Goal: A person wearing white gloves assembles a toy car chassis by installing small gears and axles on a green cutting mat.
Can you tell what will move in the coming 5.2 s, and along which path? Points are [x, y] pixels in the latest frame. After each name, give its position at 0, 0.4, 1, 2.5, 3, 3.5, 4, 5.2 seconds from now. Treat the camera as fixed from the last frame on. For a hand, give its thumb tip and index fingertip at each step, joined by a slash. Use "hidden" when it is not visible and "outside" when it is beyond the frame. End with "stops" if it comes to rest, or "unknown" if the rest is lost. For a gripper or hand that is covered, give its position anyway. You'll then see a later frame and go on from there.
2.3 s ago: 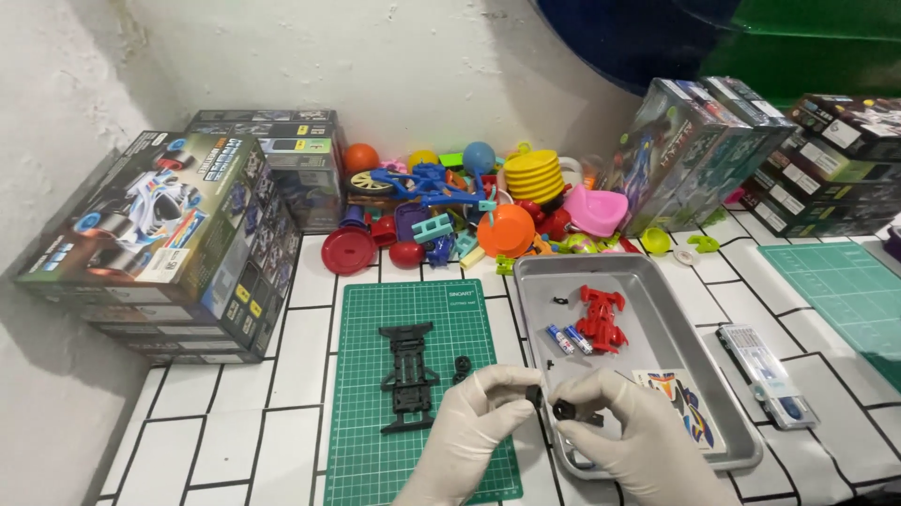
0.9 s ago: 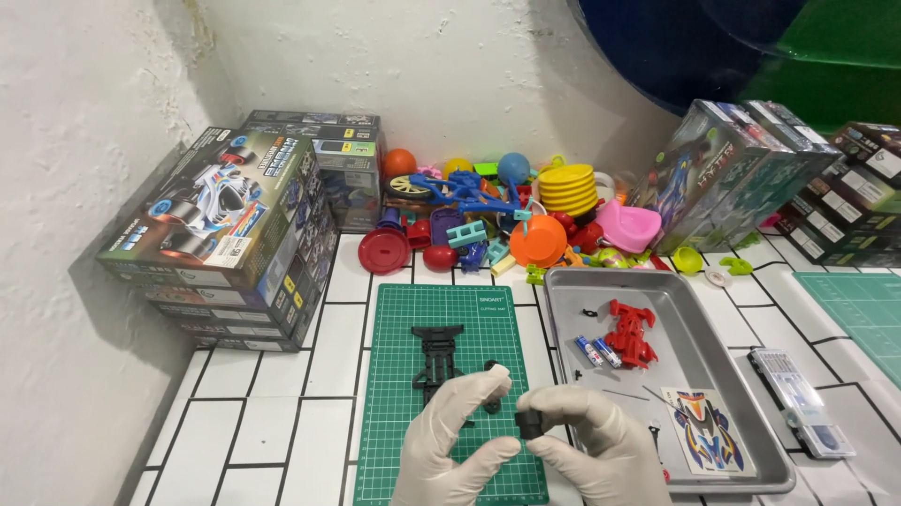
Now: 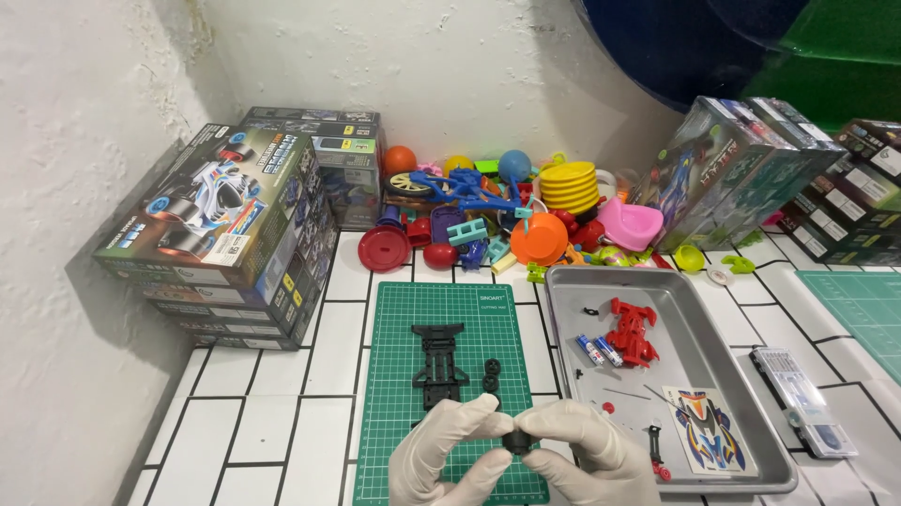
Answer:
black toy wheel: [518, 441] [517, 439] [521, 374] [485, 352] [485, 352] [494, 352] [503, 352] [471, 404]
thin metal axle: [656, 394] [656, 394] hidden [652, 385] [653, 384] [654, 383] [591, 385] [484, 422]
left hand: [505, 452]/[491, 397] [504, 446]/[497, 401] [509, 381]/[501, 330] [440, 381]/[449, 372] [472, 364]/[477, 358] [463, 360]/[495, 349] [498, 357]/[509, 337] [472, 417]/[473, 387]
right hand: [529, 458]/[524, 422] [519, 451]/[522, 426] [523, 388]/[520, 366] [680, 396]/[672, 408] [675, 398]/[673, 404] [677, 397]/[680, 405] [597, 393]/[592, 400] [499, 435]/[487, 438]

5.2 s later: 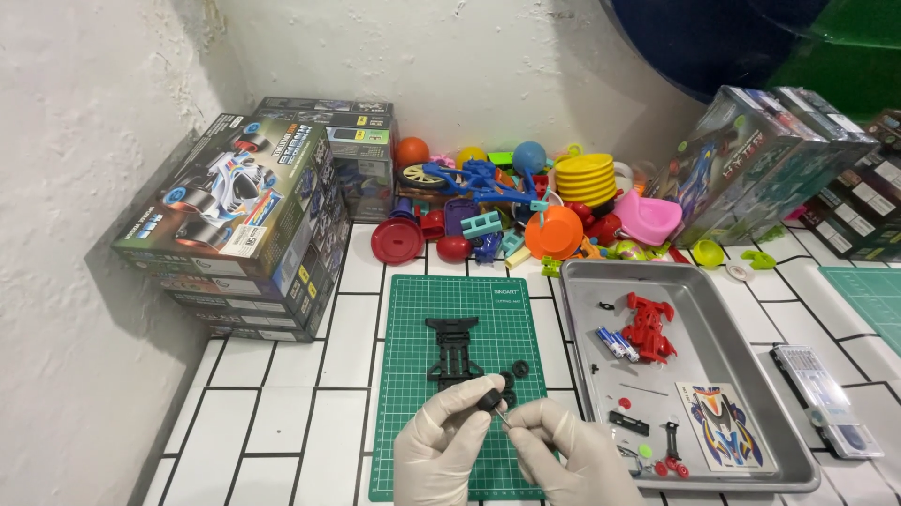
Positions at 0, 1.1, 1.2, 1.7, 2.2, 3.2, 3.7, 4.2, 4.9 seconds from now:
black toy wheel: [489, 401] [486, 405] [486, 405] [488, 406] [490, 413] hidden hidden [536, 453] [523, 398]
thin metal axle: [503, 419] [497, 415] [498, 415] [499, 414] [506, 410] [466, 438] [493, 420] [522, 401] [518, 361]
left hand: [490, 414]/[491, 383] [490, 417]/[480, 390] [490, 416]/[480, 387] [491, 413]/[484, 386] [499, 428]/[494, 390] [472, 437]/[490, 440] unknown
right hand: [516, 432]/[504, 435] [516, 424]/[501, 425] [514, 421]/[498, 422] [513, 416]/[497, 431] [525, 419]/[517, 405] unknown

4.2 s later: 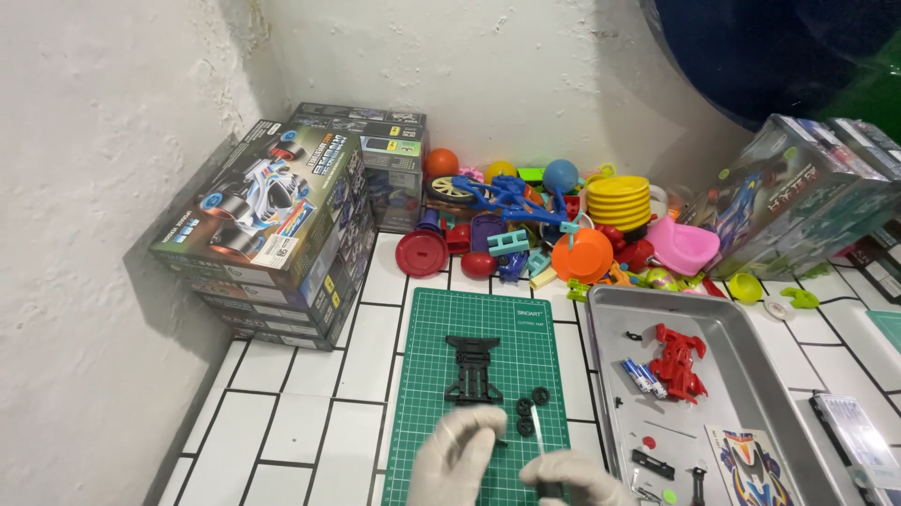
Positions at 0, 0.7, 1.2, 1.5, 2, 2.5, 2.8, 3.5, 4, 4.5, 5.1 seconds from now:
black toy car chassis: [473, 379] [472, 375] [477, 376] [487, 429] [503, 472] [513, 490] [517, 495] [522, 500] [511, 482] [487, 443] [502, 446]
black toy wheel: [549, 489] [537, 426] [547, 424] [585, 479] outside [607, 485] [598, 476] [588, 469] [575, 447] [525, 393] [518, 387]
thin metal axle: [538, 433] [535, 387] [536, 383] [545, 435] [563, 483] [554, 458] [550, 451] [542, 447] [530, 429] [490, 394] [491, 416]
left hand: [491, 441]/[507, 424] [491, 379]/[445, 367] [490, 379]/[461, 338] [502, 423]/[474, 361] [526, 480]/[494, 390] [516, 489]/[504, 404] [509, 489]/[503, 404] [508, 494]/[510, 411] [503, 473]/[498, 400] [478, 424]/[475, 372] [470, 433]/[496, 410]
right hand: outside/[536, 472] [526, 431]/[539, 395] [537, 427]/[543, 396] [585, 482]/[565, 445] outside/[590, 492] [622, 487]/[582, 455] [601, 474]/[584, 453] [603, 462]/[574, 449] [589, 439]/[567, 431] [531, 407]/[526, 381] [508, 405]/[512, 377]

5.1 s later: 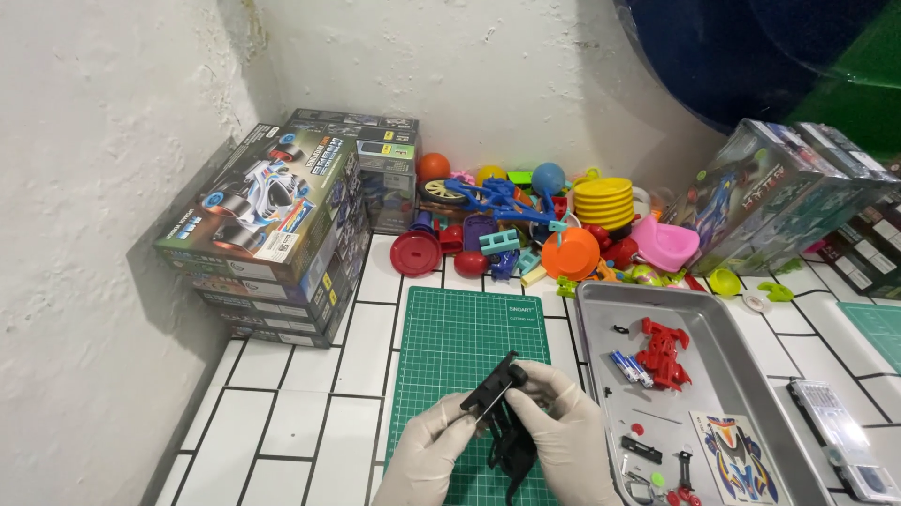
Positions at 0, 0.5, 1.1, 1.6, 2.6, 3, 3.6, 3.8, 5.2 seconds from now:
black toy car chassis: [505, 424] [485, 448] [481, 373] [463, 342] [486, 361] [487, 360] [497, 362] [497, 365] [556, 434]
black toy wheel: hidden hidden hidden [520, 415] [529, 394] [529, 393] [531, 403] [533, 407] [576, 492]
thin metal axle: [491, 403] hidden hidden [465, 373] [492, 402] [494, 400] [503, 405] [503, 408] hidden
left hand: [471, 420]/[496, 398] [462, 399]/[490, 427] [462, 403]/[478, 391] [452, 361]/[471, 354] [466, 400]/[480, 364] [468, 401]/[485, 362] [481, 398]/[489, 356] [476, 401]/[485, 357] [525, 435]/[537, 420]
right hand: [508, 393]/[511, 366] [484, 417]/[464, 412] [487, 402]/[462, 403] [524, 403]/[526, 375] [532, 402]/[530, 378] [532, 404]/[531, 380] [524, 417]/[526, 388] [527, 422]/[532, 393] unknown

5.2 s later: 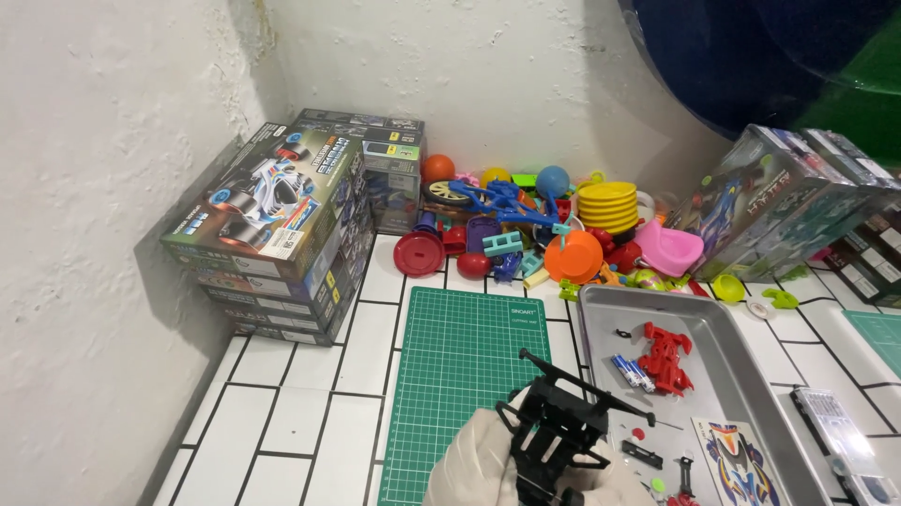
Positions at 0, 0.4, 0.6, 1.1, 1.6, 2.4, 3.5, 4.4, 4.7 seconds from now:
black toy car chassis: [553, 439] [553, 443] [550, 439] [511, 393] [510, 365] [511, 384] [480, 376] [478, 383] [454, 362]
black toy wheel: hidden hidden hidden hidden [459, 398] [457, 384] [503, 337] [507, 350] [473, 324]
black toy wheel: [572, 498] [567, 498] [563, 494] [537, 441] [526, 420] [501, 435] [448, 345] [456, 345] [424, 330]
thin metal axle: hidden hidden hidden [507, 438] [499, 411] [482, 412] [476, 341] [482, 348] [448, 328]
left hand: [522, 439]/[534, 424] [522, 431]/[526, 433] [522, 418]/[521, 433] [484, 425]/[498, 383] [481, 411]/[478, 368] [466, 398]/[459, 352] [478, 387]/[494, 381] [466, 374]/[480, 375] [445, 359]/[457, 358]

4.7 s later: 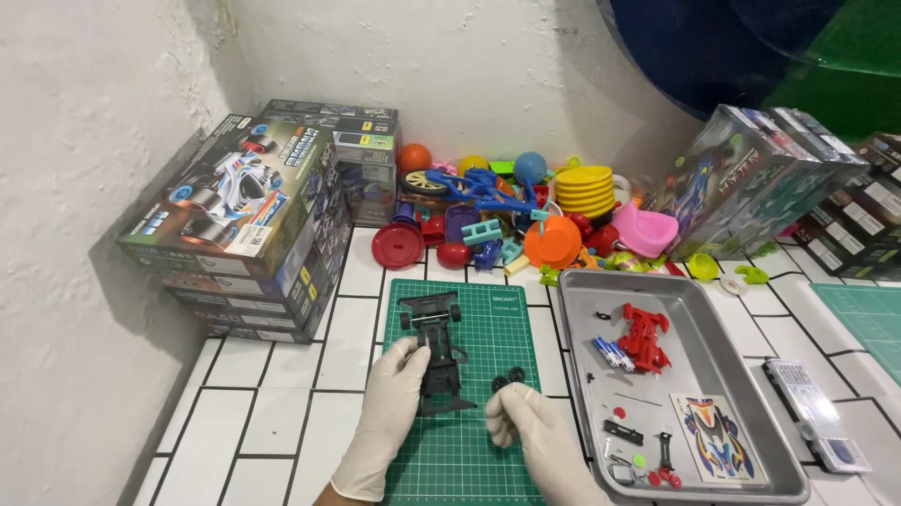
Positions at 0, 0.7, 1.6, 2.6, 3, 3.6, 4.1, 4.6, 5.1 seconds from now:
black toy car chassis: [436, 351] [474, 385] [462, 381] [459, 382] [460, 382] [460, 384] [461, 383] [469, 382] [468, 399]
black toy wheel: [455, 312] [500, 350] [486, 344] [482, 344] [483, 344] [483, 344] [486, 344] [495, 341] [488, 346]
black toy wheel: [405, 320] [453, 345] [437, 345] [433, 345] [433, 345] [434, 346] [435, 345] [443, 341] [431, 362]
thin metal axle: [429, 318] [477, 347] [461, 345] [457, 344] [458, 345] [459, 345] [460, 345] [469, 341] [459, 355]
small bent metal clip: [619, 460] [619, 460] [619, 460] [619, 460] [619, 442] [615, 424] [632, 401] [563, 398] [539, 411]
left hand: [427, 348]/[440, 347] [468, 379]/[471, 368] [453, 376]/[463, 368] [449, 377]/[458, 373] [450, 377]/[454, 370] [450, 378]/[460, 374] [451, 376]/[463, 371] [459, 376]/[475, 369] [459, 401]/[467, 379]
right hand: [506, 390]/[489, 415] [636, 447]/[632, 455] [624, 421]/[629, 435] [658, 471]/[664, 477] [635, 445]/[641, 457] [632, 432]/[639, 447] [637, 399]/[653, 407] [572, 404]/[574, 376] [546, 408]/[536, 398]

